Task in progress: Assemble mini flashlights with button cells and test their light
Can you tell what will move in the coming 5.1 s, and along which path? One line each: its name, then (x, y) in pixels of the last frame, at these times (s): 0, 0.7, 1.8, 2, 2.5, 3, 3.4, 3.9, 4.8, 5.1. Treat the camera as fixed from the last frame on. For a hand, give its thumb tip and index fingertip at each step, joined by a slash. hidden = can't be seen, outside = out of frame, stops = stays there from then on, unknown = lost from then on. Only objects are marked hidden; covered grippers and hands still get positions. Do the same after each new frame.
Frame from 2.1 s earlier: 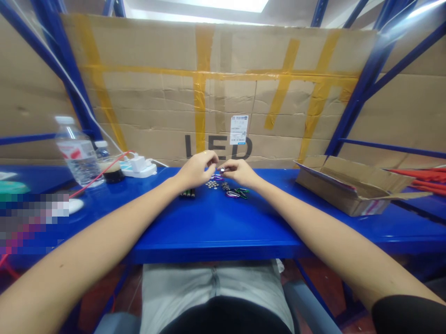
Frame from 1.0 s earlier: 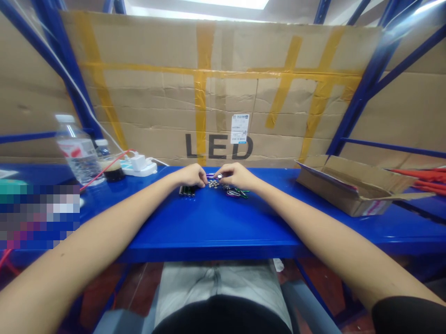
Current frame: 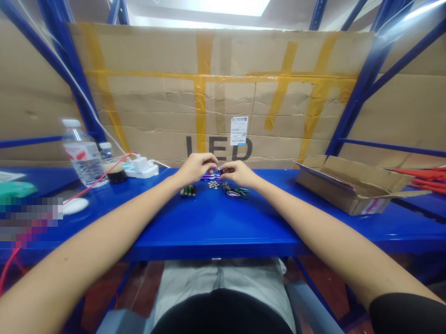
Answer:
purple mini flashlight: (221, 170) (221, 168) (210, 167) (211, 167) (211, 164) (219, 165) (219, 165) stops
small silver flashlight end cap: hidden hidden hidden (227, 180) (231, 167) (225, 164) (224, 164) (223, 168) stops
left hand: (214, 165)/(217, 166) (218, 168)/(221, 168) (211, 160)/(213, 158) (212, 162)/(213, 161) (217, 167)/(217, 165) (220, 168)/(224, 167) (220, 163)/(220, 171) (221, 168)/(223, 172) stops
right hand: (221, 178)/(218, 175) (222, 175)/(217, 173) (232, 178)/(228, 179) (229, 181)/(225, 181) (233, 169)/(232, 172) (226, 163)/(225, 164) (226, 165)/(225, 169) (223, 169)/(229, 173) (224, 171)/(231, 171) (222, 165)/(229, 172)

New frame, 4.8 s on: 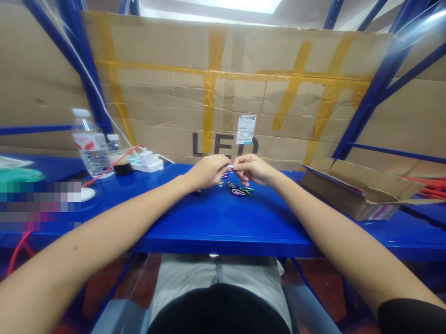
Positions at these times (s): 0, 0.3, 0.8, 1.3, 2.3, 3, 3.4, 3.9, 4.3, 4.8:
purple mini flashlight: (226, 167) (223, 166) (219, 165) (219, 165) (216, 161) (223, 167) stops
small silver flashlight end cap: (231, 167) (231, 166) (225, 165) (225, 165) (221, 160) (229, 168) stops
pink keychain clip: hidden (237, 191) (236, 191) (241, 184) (233, 181) (234, 172) (232, 170) stops
left hand: (229, 167)/(231, 169) (228, 165)/(229, 169) (225, 167)/(225, 167) (225, 167)/(225, 168) (221, 161)/(221, 162) (233, 172)/(226, 175) (232, 168)/(226, 170) (231, 170)/(230, 170) (229, 168)/(230, 168) (227, 166)/(231, 162)
right hand: (231, 169)/(238, 169) (229, 163)/(235, 170) (238, 195)/(237, 192) (243, 188)/(243, 186) (233, 184)/(232, 184) (232, 175)/(233, 170) (231, 170)/(231, 171) (232, 171)/(236, 171) stops

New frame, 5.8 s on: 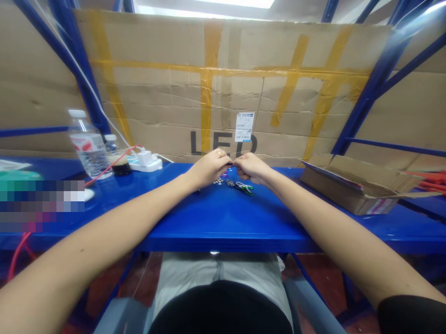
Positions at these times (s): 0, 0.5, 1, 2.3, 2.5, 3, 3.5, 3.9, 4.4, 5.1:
left hand: (230, 165)/(232, 166) (231, 167)/(229, 170) (224, 163)/(225, 163) (228, 159)/(223, 158) (229, 155)/(225, 156) (195, 131)/(221, 143) stops
right hand: (232, 166)/(240, 163) (234, 166)/(241, 160) (233, 164)/(242, 158) (225, 166)/(223, 169) (224, 164)/(223, 168) (228, 163)/(227, 169) (227, 162)/(221, 165) stops

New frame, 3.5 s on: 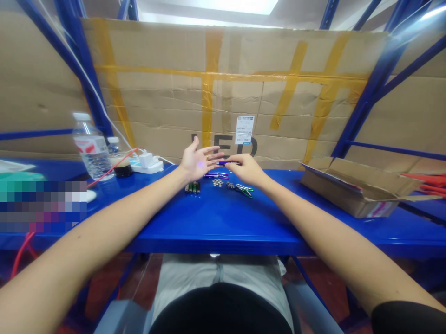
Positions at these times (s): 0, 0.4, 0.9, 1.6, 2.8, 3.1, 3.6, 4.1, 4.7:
left hand: (197, 135)/(220, 146) (197, 135)/(220, 146) (198, 134)/(220, 146) (198, 135)/(221, 147) (200, 137)/(222, 148) (200, 136)/(222, 148) (201, 136)/(223, 150) (201, 136)/(223, 150) (213, 145)/(222, 156)

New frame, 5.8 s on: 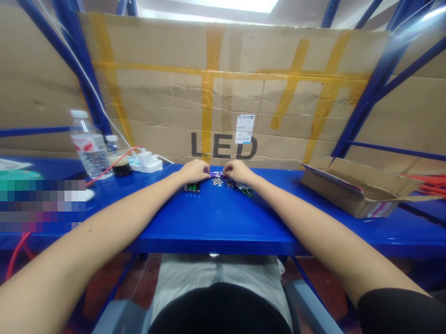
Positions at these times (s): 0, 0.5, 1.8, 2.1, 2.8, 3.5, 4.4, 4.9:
dark mini flashlight body: hidden hidden (231, 164) (228, 166) (227, 168) (223, 174) (227, 162) (230, 162)
silver button cell: hidden hidden hidden hidden hidden (211, 181) (225, 162) hidden
right hand: (227, 173)/(223, 174) (232, 175)/(228, 176) (227, 172)/(227, 168) (227, 174)/(225, 171) (227, 176)/(227, 174) (223, 184)/(219, 181) (230, 171)/(222, 169) (229, 167)/(224, 164)

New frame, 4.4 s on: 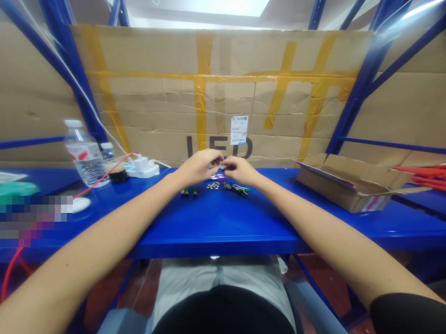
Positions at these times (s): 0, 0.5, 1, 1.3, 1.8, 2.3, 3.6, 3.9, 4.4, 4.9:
dark mini flashlight body: (224, 164) (226, 164) (227, 162) (229, 157) (228, 161) (233, 158) (226, 165) (229, 162) (229, 162) (227, 164)
silver button cell: (221, 164) hidden hidden hidden (261, 224) hidden (224, 167) (227, 166) (227, 167) hidden
left hand: (217, 166)/(221, 164) (225, 165)/(229, 164) (224, 166)/(226, 164) (227, 168)/(225, 163) (250, 197)/(257, 189) (255, 221)/(278, 227) (227, 166)/(228, 163) (228, 167)/(230, 163) (229, 168)/(231, 161) (223, 172)/(224, 170)
right hand: (226, 173)/(219, 171) (225, 169)/(220, 166) (226, 166)/(221, 164) (233, 157)/(224, 159) (228, 166)/(227, 165) (232, 165)/(230, 161) (224, 174)/(223, 169) (222, 170)/(226, 167) (226, 168)/(225, 164) (230, 167)/(222, 168)

